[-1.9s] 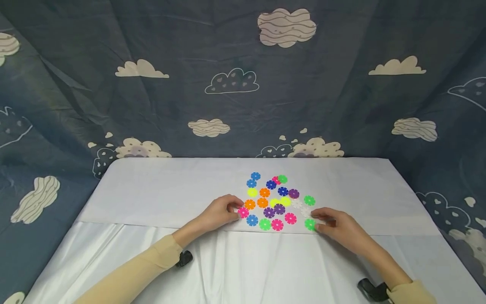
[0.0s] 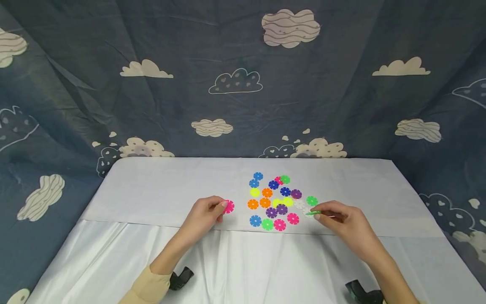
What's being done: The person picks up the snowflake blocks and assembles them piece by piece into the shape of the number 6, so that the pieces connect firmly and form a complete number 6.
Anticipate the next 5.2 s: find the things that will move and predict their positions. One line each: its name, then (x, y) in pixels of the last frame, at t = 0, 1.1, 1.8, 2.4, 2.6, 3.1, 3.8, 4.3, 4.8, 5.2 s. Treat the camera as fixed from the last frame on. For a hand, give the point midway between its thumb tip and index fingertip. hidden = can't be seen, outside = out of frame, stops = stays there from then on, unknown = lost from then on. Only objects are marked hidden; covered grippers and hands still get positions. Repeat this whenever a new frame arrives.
pink snowflake block: (229, 206) (238, 220) (252, 226) (254, 228) (255, 227) (253, 236) (235, 221) (239, 224) stops
green snowflake block: (313, 213) (289, 220) (276, 221) (266, 227) (265, 227) (261, 233) (245, 216) (248, 219) stops
left hand: (237, 207) (244, 219) (258, 226) (262, 225) (263, 226) (262, 235) (244, 222) (247, 225) stops
right hand: (318, 212) (296, 218) (283, 220) (273, 230) (273, 231) (270, 233) (293, 216) (284, 224) (287, 224) (292, 221)

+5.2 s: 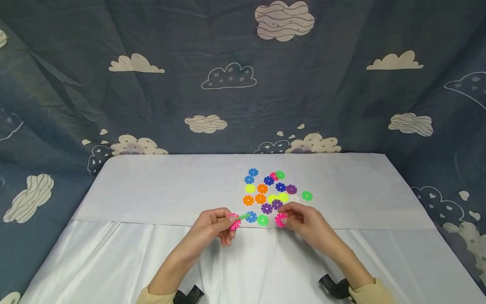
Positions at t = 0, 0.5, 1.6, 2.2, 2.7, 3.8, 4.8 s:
pink snowflake block: (235, 221) (237, 225) (245, 236) (247, 234) (245, 237) (225, 245) (225, 242)
green snowflake block: (244, 216) (245, 222) (256, 234) (256, 232) (254, 231) (231, 236) (230, 232)
pink snowflake block: (281, 220) (279, 224) (266, 233) (266, 230) (263, 226) (238, 226) (237, 222)
left hand: (243, 222) (247, 226) (256, 236) (258, 234) (257, 235) (244, 227) (243, 222)
right hand: (287, 217) (284, 219) (270, 228) (270, 226) (268, 220) (263, 220) (260, 218)

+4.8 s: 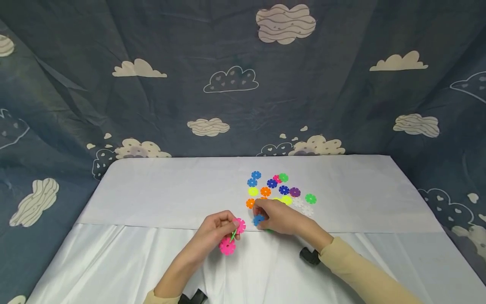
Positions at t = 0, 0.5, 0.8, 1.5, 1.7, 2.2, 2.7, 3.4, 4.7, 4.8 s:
light blue snowflake block: (258, 220) (261, 216) (268, 220) (261, 221) (258, 223) (253, 226) (251, 227) (250, 221) stops
right hand: (263, 221) (267, 217) (272, 217) (269, 219) (266, 220) (262, 226) (260, 227) (276, 215) (279, 230) (280, 230)

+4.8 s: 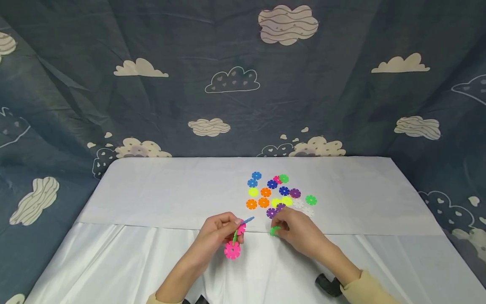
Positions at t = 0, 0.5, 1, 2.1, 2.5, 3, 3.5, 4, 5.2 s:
pink snowflake block: (232, 250) (230, 244) (235, 252) (232, 257) (240, 262) (246, 275) (234, 269) stops
green snowflake block: (235, 238) (231, 232) (237, 241) (237, 247) (243, 250) (244, 265) (230, 257) stops
pink snowflake block: (241, 228) (236, 221) (244, 230) (245, 240) (249, 241) (240, 253) (227, 245) stops
light blue snowflake block: (248, 220) (242, 212) (252, 222) (252, 233) (256, 231) (246, 244) (233, 234) stops
green snowflake block: (275, 230) (279, 217) (269, 221) (262, 228) (263, 225) (250, 230) (240, 223) stops
left hand: (249, 225) (244, 219) (252, 226) (254, 234) (258, 235) (259, 234) (248, 225) stops
right hand: (281, 231) (284, 215) (278, 218) (268, 225) (269, 219) (260, 224) (286, 208) (296, 212) (294, 214)

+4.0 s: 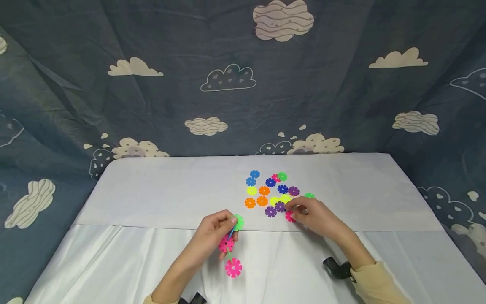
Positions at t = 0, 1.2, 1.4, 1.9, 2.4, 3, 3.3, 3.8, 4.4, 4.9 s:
pink snowflake block: (234, 268) (235, 267) (236, 268) (236, 270) (238, 278) (234, 283) (234, 281) (235, 278) (237, 274) (235, 274)
green snowflake block: (229, 255) (231, 255) (232, 256) (232, 258) (234, 264) (232, 270) (233, 270) (233, 267) (232, 263) (231, 262)
pink snowflake block: (226, 244) (226, 243) (228, 245) (228, 245) (231, 250) (231, 256) (232, 256) (232, 253) (228, 249) (227, 249)
light blue snowflake block: (232, 233) (232, 232) (233, 233) (233, 233) (237, 238) (237, 244) (237, 245) (237, 241) (232, 237) (230, 238)
green snowflake block: (238, 223) (238, 222) (239, 223) (239, 223) (244, 227) (245, 236) (246, 237) (245, 233) (239, 227) (238, 227)
pink snowflake block: (290, 216) (287, 215) (282, 215) (270, 225) (258, 227) (256, 234) (255, 235) (256, 231) (248, 223) (248, 223)
left hand: (245, 223) (246, 222) (247, 223) (247, 223) (251, 228) (253, 235) (253, 236) (251, 232) (246, 226) (245, 226)
right hand: (295, 211) (293, 213) (289, 213) (277, 220) (265, 225) (262, 235) (261, 235) (264, 228) (297, 208) (313, 208)

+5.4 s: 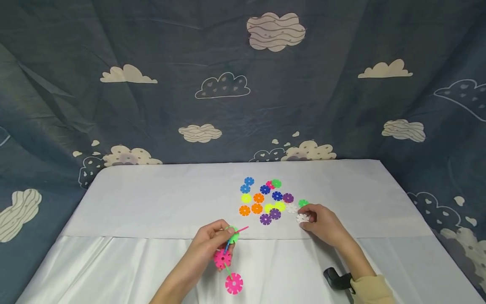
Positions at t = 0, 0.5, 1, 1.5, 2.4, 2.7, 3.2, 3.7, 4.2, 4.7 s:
pink snowflake block: (234, 283) (236, 284) (235, 285) (232, 291) (236, 294) (239, 292) (249, 300) (242, 302) (250, 297) (250, 295)
green snowflake block: (229, 271) (229, 272) (230, 273) (228, 277) (230, 280) (233, 279) (242, 291) (234, 295) (241, 291) (240, 289)
pink snowflake block: (222, 258) (223, 259) (224, 260) (225, 263) (227, 268) (228, 266) (234, 281) (227, 285) (231, 284) (230, 281)
light blue snowflake block: (227, 247) (227, 248) (228, 248) (229, 252) (231, 256) (232, 254) (235, 269) (229, 273) (229, 272) (228, 268)
green snowflake block: (234, 236) (234, 236) (235, 238) (237, 242) (239, 246) (239, 244) (238, 258) (231, 261) (229, 259) (226, 256)
pink snowflake block: (242, 229) (242, 230) (244, 230) (246, 234) (248, 240) (249, 238) (245, 247) (239, 250) (236, 247) (233, 243)
white snowflake block: (302, 218) (307, 219) (285, 222) (264, 233) (257, 236) (257, 234) (252, 239) (244, 241) (241, 238) (238, 235)
left hand: (242, 233) (242, 233) (244, 234) (246, 238) (247, 243) (249, 242) (257, 241) (252, 241) (247, 240) (244, 237)
right hand: (306, 218) (310, 220) (290, 219) (270, 227) (263, 232) (263, 229) (258, 235) (265, 231) (277, 218) (270, 220)

